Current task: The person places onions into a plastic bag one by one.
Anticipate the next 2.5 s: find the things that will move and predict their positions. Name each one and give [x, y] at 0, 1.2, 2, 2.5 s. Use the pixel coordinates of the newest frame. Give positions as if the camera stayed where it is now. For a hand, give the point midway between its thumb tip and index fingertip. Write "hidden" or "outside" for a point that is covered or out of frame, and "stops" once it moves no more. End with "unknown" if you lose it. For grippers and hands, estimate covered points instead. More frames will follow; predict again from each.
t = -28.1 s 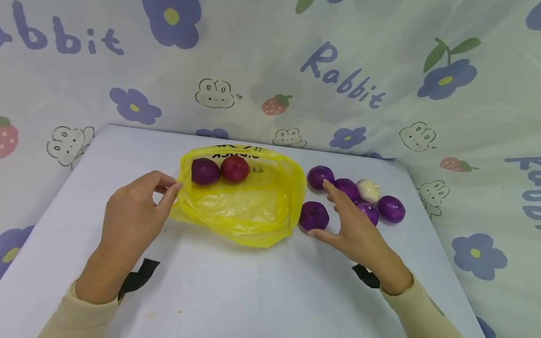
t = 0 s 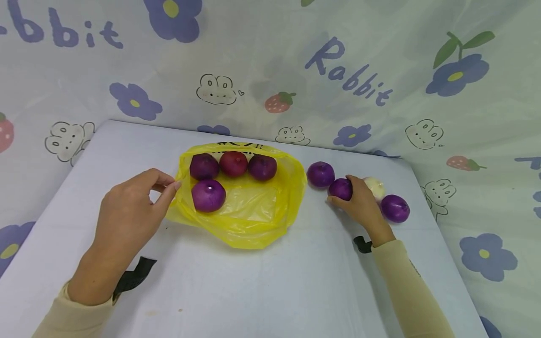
purple onion: [341, 191] [346, 195] [345, 199] [343, 204]
right hand: [331, 188] [336, 190] [332, 195] [326, 200]

